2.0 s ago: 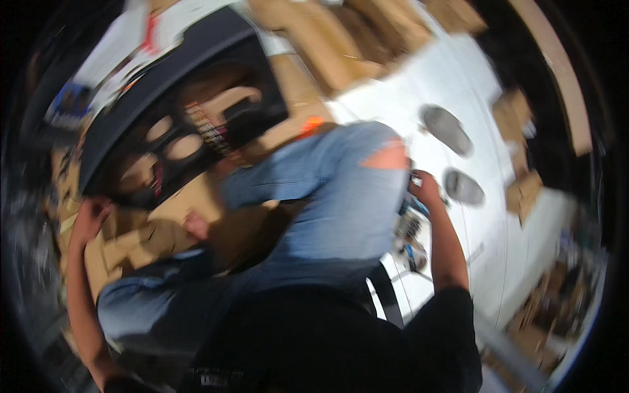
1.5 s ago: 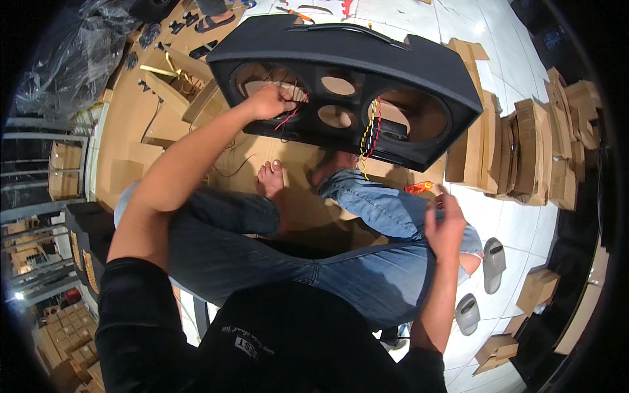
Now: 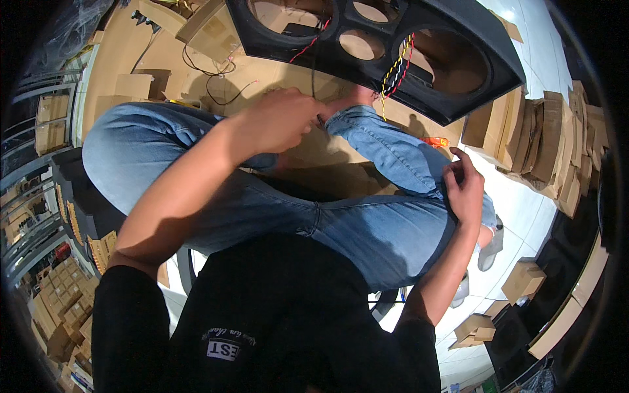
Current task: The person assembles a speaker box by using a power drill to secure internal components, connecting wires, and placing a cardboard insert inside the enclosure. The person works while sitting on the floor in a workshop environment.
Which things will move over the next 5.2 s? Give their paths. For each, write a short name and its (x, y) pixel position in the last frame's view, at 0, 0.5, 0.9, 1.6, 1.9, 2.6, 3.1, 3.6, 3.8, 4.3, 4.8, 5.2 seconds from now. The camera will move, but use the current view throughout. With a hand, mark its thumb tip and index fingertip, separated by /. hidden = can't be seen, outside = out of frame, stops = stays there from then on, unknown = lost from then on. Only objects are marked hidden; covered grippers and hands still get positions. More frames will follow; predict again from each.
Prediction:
cable with small white connector: (317, 116) (304, 35) outside (300, 4) (314, 11) (378, 62) (382, 61) (379, 71) (381, 78) (372, 80) (347, 51) (365, 65)
left hand: (308, 123)/(325, 113) (276, 23)/(269, 23) outside/(320, 1) outside (280, 3)/(275, 14) (340, 60)/(348, 56) (350, 75)/(353, 59) (358, 79)/(359, 66) (362, 79)/(361, 70) (357, 78)/(364, 82) (328, 51)/(346, 62) (349, 65)/(356, 70)
right hand: (449, 171)/(453, 151) (448, 171)/(452, 153) (447, 171)/(452, 155) (446, 173)/(451, 155) (447, 173)/(453, 155) (384, 89)/(385, 73) (384, 71)/(379, 58) (382, 78)/(381, 72) (382, 89)/(383, 88) (375, 91)/(379, 89) (402, 106)/(402, 106) (381, 103)/(386, 111)

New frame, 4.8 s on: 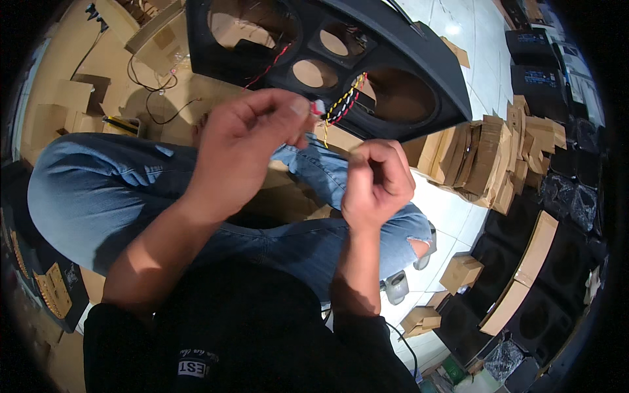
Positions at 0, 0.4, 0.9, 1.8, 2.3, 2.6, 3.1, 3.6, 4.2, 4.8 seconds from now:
cable with small white connector: (318, 107) (333, 122) (318, 130) (330, 146) (336, 142) (337, 147) (334, 157) (334, 169) (332, 153) (328, 155)
left hand: (301, 108)/(314, 117) (318, 123)/(321, 122) (295, 130)/(295, 131) (318, 146)/(314, 141) (324, 145)/(319, 140) (323, 151)/(324, 141) (321, 158)/(329, 150) (319, 163)/(330, 157) (320, 157)/(328, 146) (316, 160)/(320, 149)
right hand: (357, 156)/(358, 157) (342, 158)/(344, 164) (327, 154)/(334, 140) (343, 163)/(346, 167) (335, 153)/(340, 143) (338, 157)/(342, 145) (338, 165)/(344, 158) (343, 168)/(342, 161) (337, 162)/(346, 152) (326, 168)/(331, 170)

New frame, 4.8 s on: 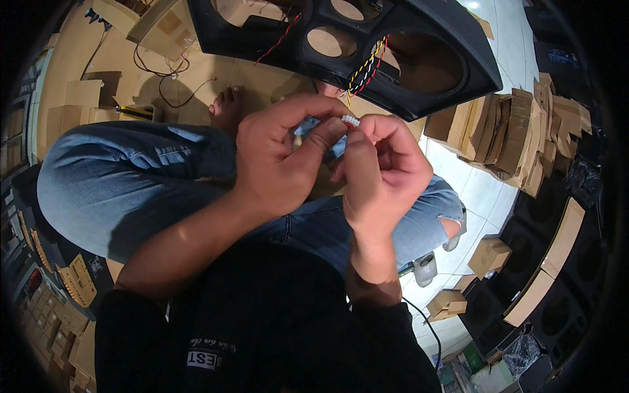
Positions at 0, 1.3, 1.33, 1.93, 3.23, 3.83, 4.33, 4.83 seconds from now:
cable with small white connector: (350, 121) (372, 122) (372, 121) (360, 114) (331, 102) (324, 79) (333, 89) (337, 100)
left hand: (337, 126)/(341, 113) (351, 126)/(369, 102) (353, 127)/(371, 104) (349, 115)/(356, 102) (333, 121)/(330, 91) (310, 83)/(333, 70) (319, 93)/(338, 75) (327, 108)/(336, 90)
right hand: (349, 135)/(354, 137) (387, 121)/(377, 112) (386, 120)/(376, 111) (370, 122)/(375, 108) (337, 107)/(346, 106) (373, 113)/(364, 123) (415, 125)/(411, 119) (339, 108)/(335, 102)

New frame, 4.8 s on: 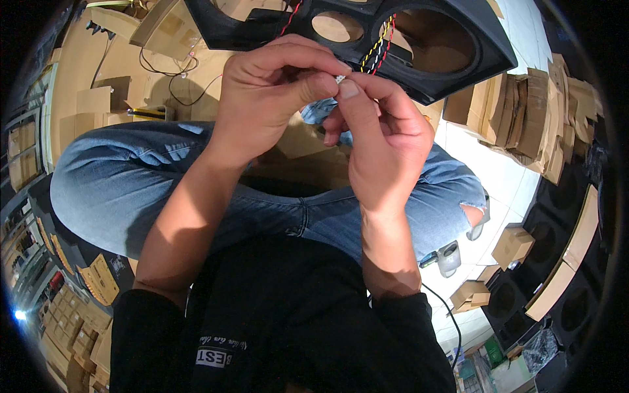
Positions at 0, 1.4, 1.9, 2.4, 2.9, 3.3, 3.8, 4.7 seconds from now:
cable with small white connector: (340, 80) (341, 85) (353, 105) (348, 88) (347, 92) (345, 95) (332, 74) (258, 19)
left hand: (330, 89)/(338, 69) (329, 91)/(338, 73) (340, 112)/(349, 96) (340, 95)/(346, 74) (341, 96)/(349, 77) (336, 93)/(344, 83) (328, 68)/(335, 60) (259, 27)/(263, 14)
right hand: (342, 87)/(338, 82) (349, 92)/(343, 88) (348, 102)/(350, 111) (344, 97)/(350, 101) (350, 98)/(359, 94) (348, 110)/(356, 105) (353, 144)/(348, 140) (493, 147)/(487, 149)

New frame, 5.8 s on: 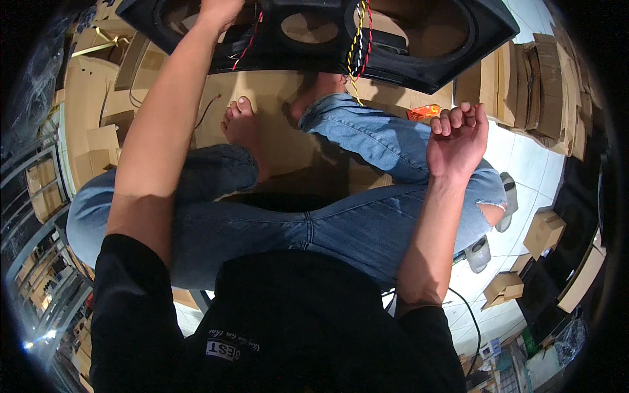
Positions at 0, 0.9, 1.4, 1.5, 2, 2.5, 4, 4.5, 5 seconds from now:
left hand: outside (246, 11)/(247, 9) outside outside outside outside outside outside outside
right hand: (485, 107)/(465, 108) (460, 95)/(443, 100) (458, 94)/(441, 100) (455, 93)/(438, 99) (450, 92)/(437, 106) (447, 93)/(428, 98) (439, 94)/(423, 96) (435, 91)/(422, 96) (433, 91)/(420, 96)

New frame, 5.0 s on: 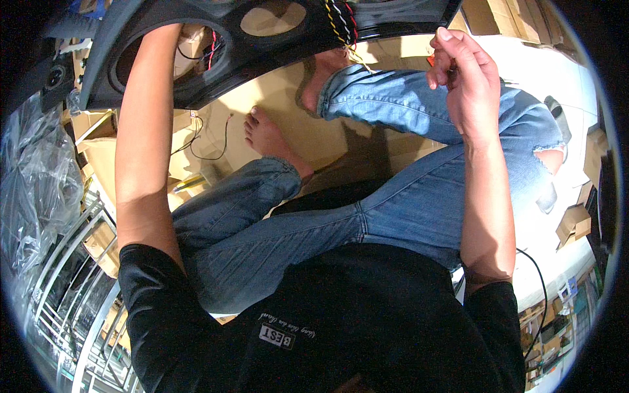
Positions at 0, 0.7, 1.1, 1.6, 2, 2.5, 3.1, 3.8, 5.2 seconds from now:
black speaker box: (267, 15) (267, 15) (267, 15) (267, 15) outside outside outside outside hidden
left hand: outside outside (189, 43)/(197, 15) (66, 93)/(66, 76) (87, 93)/(86, 78) (103, 93)/(93, 72) (126, 57)/(104, 40) (312, 45)/(323, 46) (286, 3)/outside
right hand: (442, 32)/(430, 41) (433, 36)/(426, 44) (422, 36)/(419, 49) (397, 55)/(411, 67) (387, 74)/(398, 83) (340, 21)/(338, 17) unknown

